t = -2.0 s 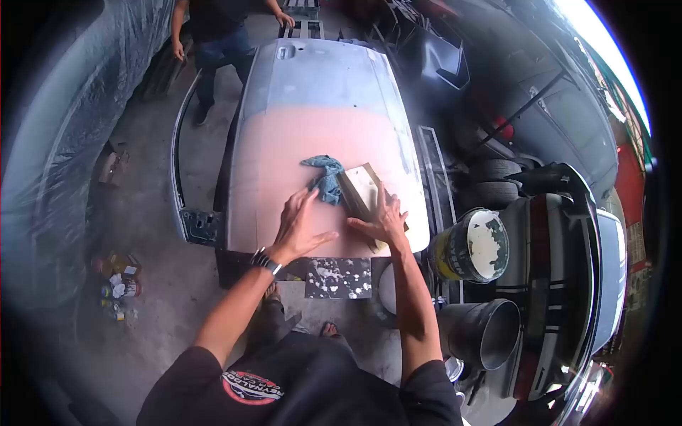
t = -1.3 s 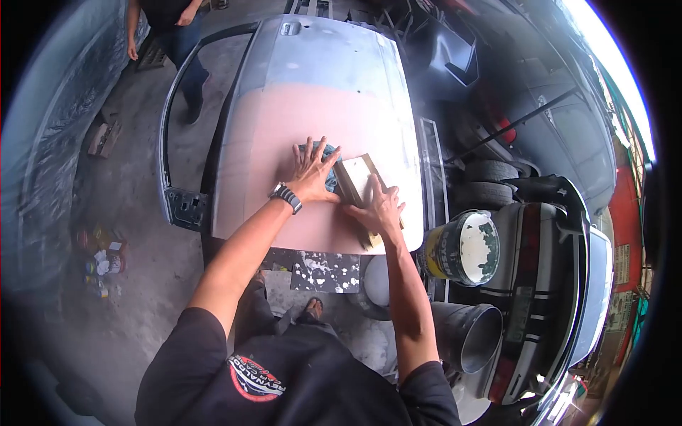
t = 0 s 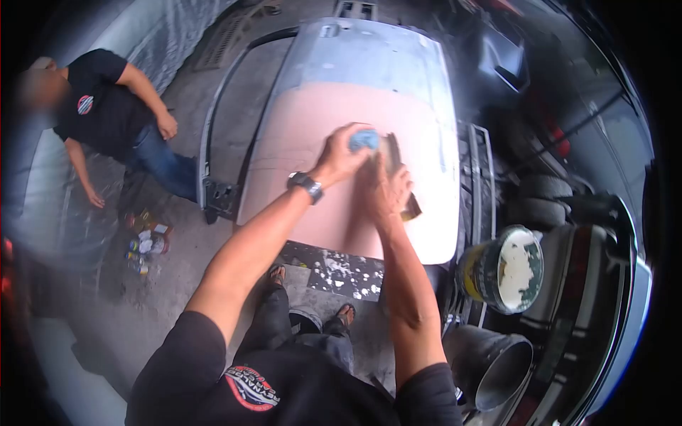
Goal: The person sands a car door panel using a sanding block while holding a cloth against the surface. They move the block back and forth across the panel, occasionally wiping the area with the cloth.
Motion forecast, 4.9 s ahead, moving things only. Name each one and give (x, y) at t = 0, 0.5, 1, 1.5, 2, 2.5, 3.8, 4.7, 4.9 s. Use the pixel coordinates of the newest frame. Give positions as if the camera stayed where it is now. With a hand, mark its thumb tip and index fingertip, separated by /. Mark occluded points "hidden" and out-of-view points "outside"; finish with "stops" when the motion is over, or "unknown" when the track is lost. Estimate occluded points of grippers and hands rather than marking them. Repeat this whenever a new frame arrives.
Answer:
blue cloth: (363, 141) (401, 169) (287, 138) (286, 134) (284, 133) (281, 133) (250, 141) stops
sanding block with sandpaper: (393, 179) (389, 179) (388, 145) (383, 143) (375, 147) (371, 163) (337, 124) (314, 125) (285, 177)
left hand: (366, 146)/(370, 128) (403, 174)/(400, 163) (303, 158)/(302, 139) (294, 147)/(295, 130) (294, 143)/(294, 128) (289, 141)/(290, 128) (259, 148)/(257, 136) stops
right hand: (374, 175)/(383, 154) (370, 191)/(389, 176) (370, 144)/(383, 127) (364, 141)/(376, 124) (361, 149)/(371, 127) (358, 170)/(366, 144) (315, 123)/(328, 110) (296, 118)/(305, 104) (276, 178)/(277, 151)

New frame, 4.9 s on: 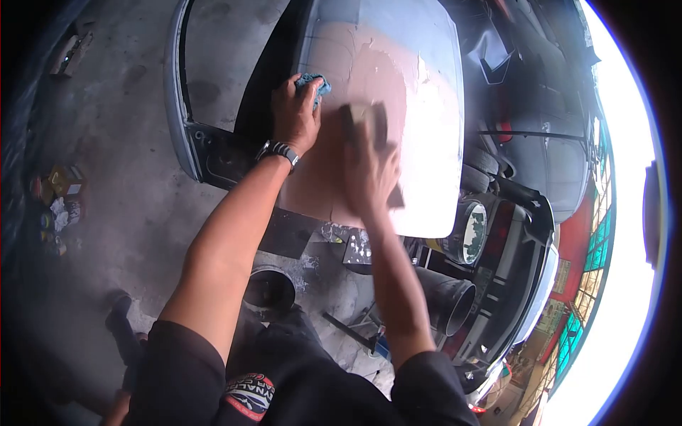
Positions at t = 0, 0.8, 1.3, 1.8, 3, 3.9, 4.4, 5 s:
sanding block with sandpaper: (372, 157) (367, 148) (368, 147) (366, 124) (385, 96) (356, 207) (410, 97) (403, 91)
right hand: (349, 150)/(365, 120) (345, 134)/(365, 112) (345, 140)/(359, 113) (342, 120)/(357, 91) (363, 82)/(377, 64) (333, 220)/(351, 189) (390, 82)/(402, 69) (380, 79)/(395, 62)

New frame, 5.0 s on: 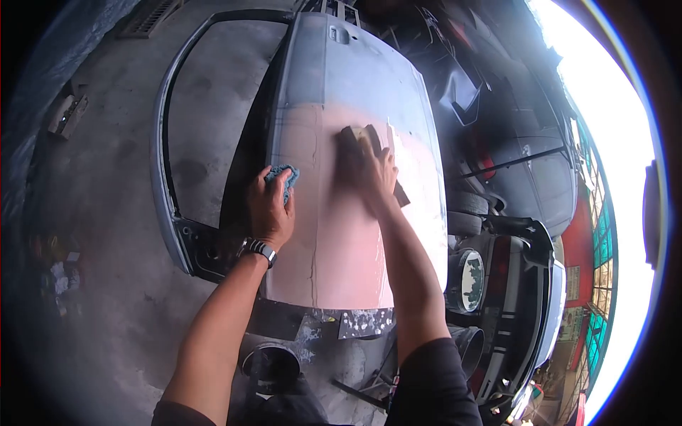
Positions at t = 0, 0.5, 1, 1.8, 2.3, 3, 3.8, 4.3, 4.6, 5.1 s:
sanding block with sandpaper: (375, 166) (369, 195) (360, 234) (388, 159) (386, 175) (389, 167) (364, 244) (372, 221) (379, 172) (377, 200)
right hand: (351, 158)/(364, 138) (345, 194)/(358, 166) (336, 241)/(345, 210) (364, 150)/(377, 133) (363, 167)/(376, 144) (367, 156)/(379, 139) (342, 254)/(352, 220) (351, 225)/(360, 194) (357, 163)/(368, 143) (352, 200)/(361, 171)

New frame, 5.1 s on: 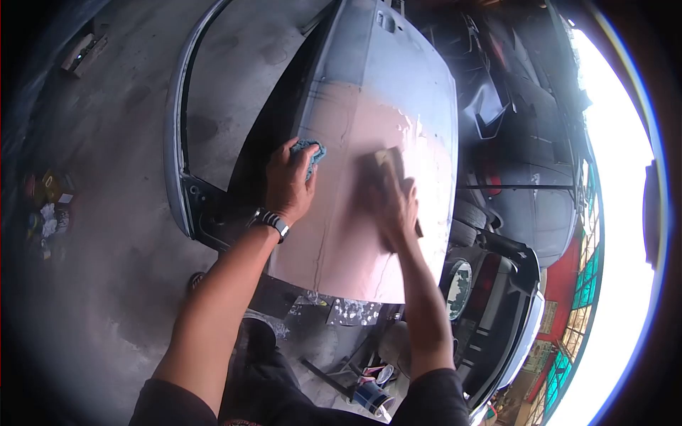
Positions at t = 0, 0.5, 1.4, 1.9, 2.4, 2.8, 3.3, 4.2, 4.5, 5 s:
sanding block with sandpaper: (396, 195) (376, 227) (382, 150) (385, 139) (380, 146) (355, 222) (362, 217) (397, 147) (370, 225) (375, 211)
right hand: (372, 190)/(387, 163) (353, 227)/(366, 195) (357, 135)/(374, 115) (363, 123)/(378, 106) (355, 130)/(373, 109) (330, 220)/(348, 186) (334, 220)/(352, 189) (378, 134)/(392, 115) (349, 219)/(366, 189) (355, 206)/(371, 178)

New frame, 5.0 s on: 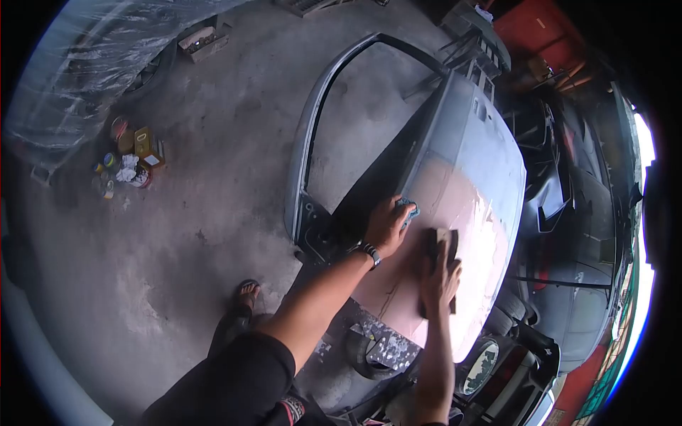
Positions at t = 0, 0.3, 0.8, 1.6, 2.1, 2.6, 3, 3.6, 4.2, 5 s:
sanding block with sandpaper: (442, 269) (459, 243) (433, 283) (463, 225) (460, 230) (440, 261) (422, 289) (427, 281) (463, 256) (435, 282)
right hand: (427, 261)/(446, 242) (449, 230)/(463, 214) (416, 277)/(435, 256) (454, 212)/(469, 200) (447, 213)/(463, 198) (423, 256)/(442, 234) (408, 283)/(425, 258) (409, 279)/(428, 255) (450, 235)/(468, 223) (429, 265)/(449, 257)

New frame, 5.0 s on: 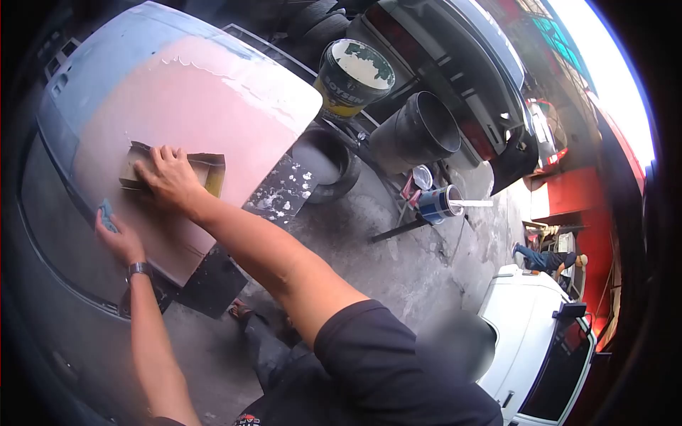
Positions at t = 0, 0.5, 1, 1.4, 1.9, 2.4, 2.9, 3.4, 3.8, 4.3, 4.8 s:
sanding block with sandpaper: (174, 173) (172, 172) (162, 174) (160, 168) (164, 140) (121, 127) (113, 154) (122, 179) (145, 206) (139, 192) (118, 166)
left hand: (112, 216)/(101, 210) (113, 215)/(101, 210) (111, 215)/(95, 211) (113, 217)/(94, 216) (108, 223)/(95, 223) (112, 218)/(94, 216) stops
right hand: (150, 189)/(141, 161) (147, 193)/(138, 161) (147, 193)/(131, 160) (152, 185)/(136, 161) (159, 158)/(147, 131) (112, 146)/(102, 123) (103, 174)/(91, 151) (115, 195)/(98, 171) (136, 221)/(121, 194) (132, 208)/(116, 182) (108, 184)/(94, 159)

